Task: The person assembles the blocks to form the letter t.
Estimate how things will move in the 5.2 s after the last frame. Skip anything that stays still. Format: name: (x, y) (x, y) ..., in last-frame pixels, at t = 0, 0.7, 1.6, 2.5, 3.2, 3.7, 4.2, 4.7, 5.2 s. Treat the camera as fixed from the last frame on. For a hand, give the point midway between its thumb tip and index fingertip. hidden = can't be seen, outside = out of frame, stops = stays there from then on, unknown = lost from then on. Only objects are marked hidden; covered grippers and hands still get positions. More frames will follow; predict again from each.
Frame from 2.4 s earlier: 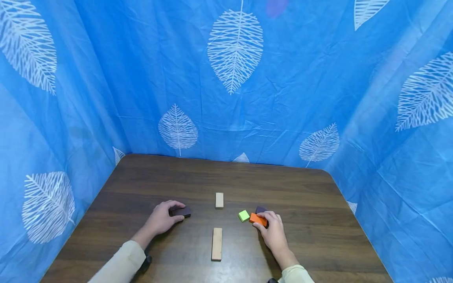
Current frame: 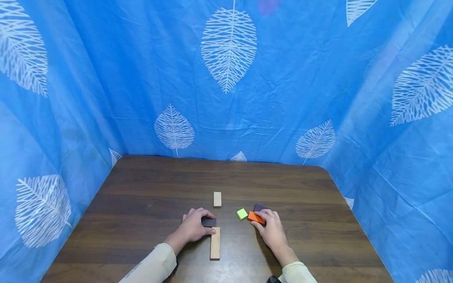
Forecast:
dark purple block: (260, 208) (262, 210) (262, 209) (233, 217) (223, 222) stops
left hand: (216, 227) (216, 227) (216, 227) (216, 227) (216, 228) (217, 227) (217, 228) (218, 199) (218, 198)
right hand: (255, 219) (269, 211) (267, 211) (237, 220) (227, 226) (219, 231) stops

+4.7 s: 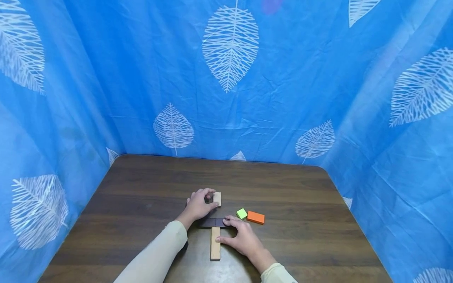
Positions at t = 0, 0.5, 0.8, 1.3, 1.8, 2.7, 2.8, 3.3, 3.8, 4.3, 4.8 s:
short light wooden block: (217, 199) (217, 199) (217, 200) (215, 207) stops
left hand: (218, 199) (218, 198) (217, 199) (215, 204) (215, 208) (215, 218) stops
right hand: (220, 231) (221, 231) (221, 231) (220, 231) (220, 231) (220, 231) (221, 231) (220, 230) (239, 214) (241, 218) (239, 220)

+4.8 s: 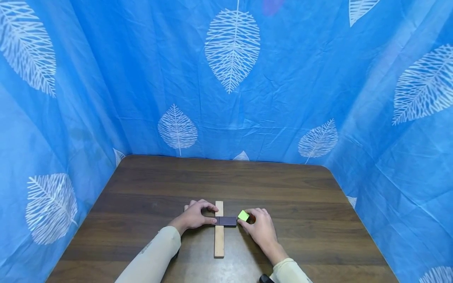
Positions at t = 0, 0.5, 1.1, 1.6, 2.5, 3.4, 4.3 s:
lime green square block: (243, 216) (233, 243) (221, 266) stops
right hand: (242, 219) (233, 247) (221, 272) (219, 271) (220, 273) (246, 227) (257, 215)

